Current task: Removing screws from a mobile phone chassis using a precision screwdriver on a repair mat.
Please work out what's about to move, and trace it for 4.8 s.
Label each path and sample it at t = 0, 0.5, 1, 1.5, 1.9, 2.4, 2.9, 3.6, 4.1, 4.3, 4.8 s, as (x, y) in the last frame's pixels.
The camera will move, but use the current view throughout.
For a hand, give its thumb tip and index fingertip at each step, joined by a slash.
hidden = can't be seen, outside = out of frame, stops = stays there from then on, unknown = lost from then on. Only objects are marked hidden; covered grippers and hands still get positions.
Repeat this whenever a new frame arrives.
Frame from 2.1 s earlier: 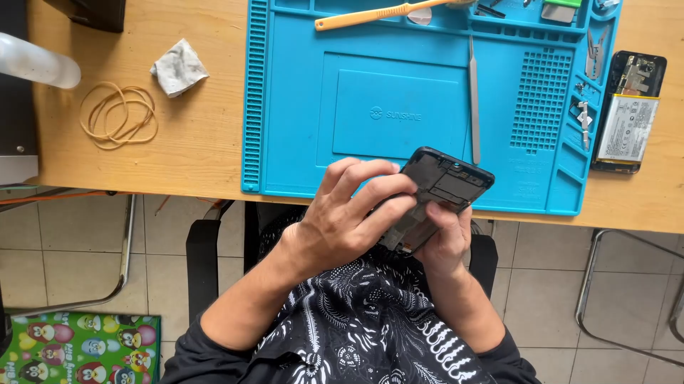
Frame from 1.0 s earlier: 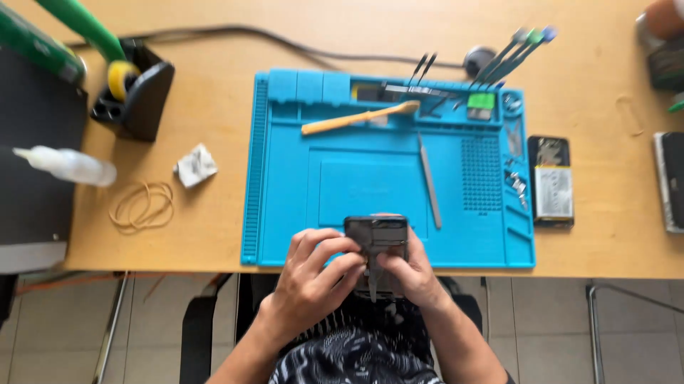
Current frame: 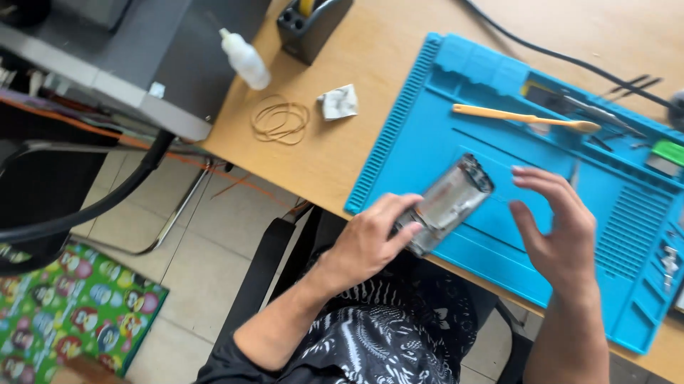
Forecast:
black and silver phone chassis: (444, 205) (452, 201) (452, 201) (452, 201) (457, 205) stops
green-handled electric screwdriver tool: hidden hidden hidden (609, 253) (601, 263) (537, 268) (512, 251) (505, 247) (511, 246) (509, 249) (520, 252)
right hand: (511, 198)/(513, 181) (514, 236)/(515, 227) (530, 238)/(551, 220) (576, 279)/(599, 243) (553, 277)/(586, 261) (497, 316)/(521, 278) (484, 298)/(510, 269) (485, 295)/(510, 270) (485, 300)/(505, 268) (484, 303)/(502, 269) (490, 311)/(515, 285)

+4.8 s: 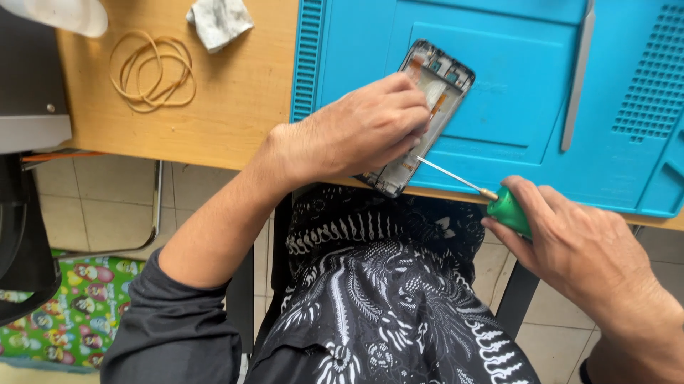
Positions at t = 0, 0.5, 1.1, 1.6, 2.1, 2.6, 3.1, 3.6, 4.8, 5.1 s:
black and silver phone chassis: (425, 117) (438, 116) (426, 119) (423, 119) (423, 115) (394, 110) (352, 110) (373, 98) (340, 95) (342, 98)
green-handled electric screwdriver tool: (509, 210) (492, 210) (490, 210) (491, 211) (493, 214) (526, 227) (542, 214) (501, 192) (489, 158) (488, 158)
left hand: (423, 129)/(405, 134) (422, 131)/(413, 135) (420, 134)/(413, 137) (421, 130)/(409, 136) (416, 135)/(423, 134) (408, 189)/(407, 147) (407, 187)/(399, 154) (365, 121)/(356, 124) (359, 116)/(347, 124) (360, 117)/(348, 123)
right hand: (489, 229)/(515, 191) (469, 230)/(493, 185) (466, 228)/(492, 190) (467, 230)/(491, 191) (470, 237)/(488, 190) (500, 244)/(511, 200) (513, 227)/(528, 186) (474, 216)/(489, 162) (463, 177)/(481, 140) (462, 179)/(482, 141)

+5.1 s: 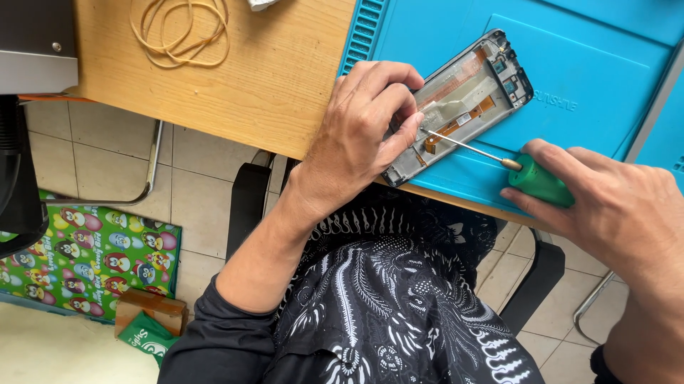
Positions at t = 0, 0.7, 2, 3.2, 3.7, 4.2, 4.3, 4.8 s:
black and silver phone chassis: (451, 109) (454, 109) (465, 111) (479, 100) (467, 104) (457, 113) (494, 104) (520, 123)
green-handled electric screwdriver tool: (539, 179) (543, 178) (583, 187) (605, 231) (622, 248) (614, 269) (632, 263) (611, 200)
left hand: (419, 116)/(405, 121) (421, 116)/(407, 122) (470, 79)/(460, 81) (489, 54)/(502, 23) (452, 71)/(504, 52) (443, 83)/(486, 5) (471, 82)/outside (476, 133)/(519, 88)
right hand: (505, 196)/(535, 160) (509, 196)/(537, 155) (543, 198)/(578, 157) (571, 236)/(598, 190) (589, 250)/(619, 208) (593, 265)/(609, 223) (605, 260)/(628, 218) (566, 214)/(605, 170)

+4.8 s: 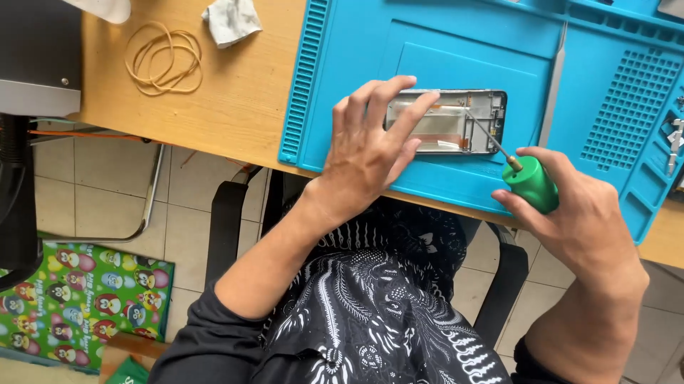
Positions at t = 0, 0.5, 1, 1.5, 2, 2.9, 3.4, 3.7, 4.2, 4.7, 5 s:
green-handled electric screwdriver tool: (531, 183) (529, 172) (527, 174) (529, 173) (528, 170) (513, 166) (508, 166) (509, 165) (508, 168) (509, 171) (502, 167)
left hand: (412, 134)/(429, 91) (417, 154)/(423, 131) (432, 171)/(441, 127) (431, 160)/(441, 128) (429, 156)/(440, 132) stops
right hand: (498, 199)/(522, 159) (498, 189)/(522, 150) (502, 193)/(530, 154) (507, 193)/(527, 149) (504, 188)/(526, 146) (490, 184)/(513, 141) (486, 184)/(510, 145) (486, 182)/(510, 140) (485, 183)/(510, 145) (484, 187)/(512, 153) (480, 182)/(502, 145)

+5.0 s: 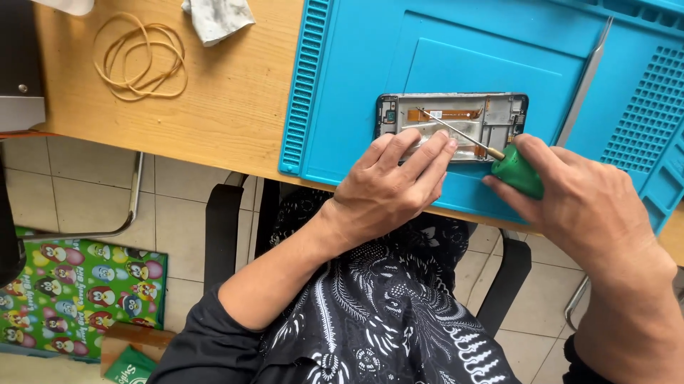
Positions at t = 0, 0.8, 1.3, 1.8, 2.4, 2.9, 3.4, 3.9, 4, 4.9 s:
green-handled electric screwdriver tool: (517, 171) (514, 182) (515, 181) (512, 182) (553, 229) (503, 274) (479, 302) (469, 260) (469, 249) (500, 260)
left hand: (441, 165)/(454, 142) (441, 165)/(452, 143) (440, 164)/(451, 143) (441, 166)/(453, 143) (442, 178)/(455, 147) (437, 241)/(426, 249) (425, 344)/(417, 344) outside/(18, 259) (89, 206)/(109, 211) (190, 208)/(198, 219)
right hand: (492, 186)/(518, 147) (487, 195)/(523, 169) (487, 196)/(522, 170) (484, 195)/(517, 165) (518, 243)/(537, 205) (476, 293)/(483, 246) (453, 319)/(462, 276) (450, 267)/(462, 232) (448, 258)/(459, 222) (553, 257)/(517, 208)

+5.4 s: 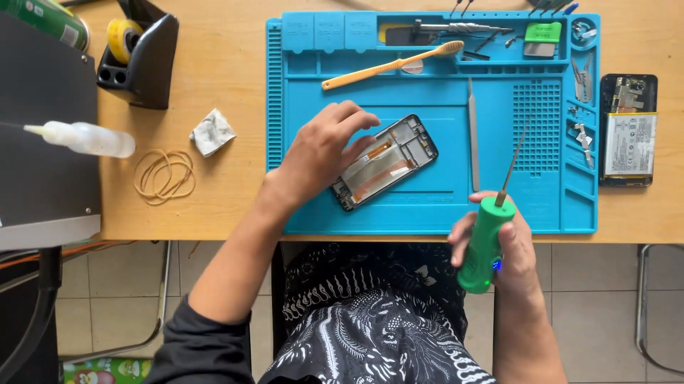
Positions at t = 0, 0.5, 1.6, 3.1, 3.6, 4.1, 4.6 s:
green-handled electric screwdriver tool: (486, 241) (458, 217) (453, 215) (449, 213) (446, 213) (447, 215) (450, 217)
left hand: (372, 144)/(376, 131) (392, 158)/(389, 153) (399, 157)/(385, 153) (400, 152)/(376, 161) (397, 150)/(375, 161) (406, 157)/(375, 161) (399, 151)/(375, 161)
right hand: (507, 225)/(472, 197) (439, 226)/(442, 207) (433, 226)/(443, 207) (429, 220)/(457, 211) stops

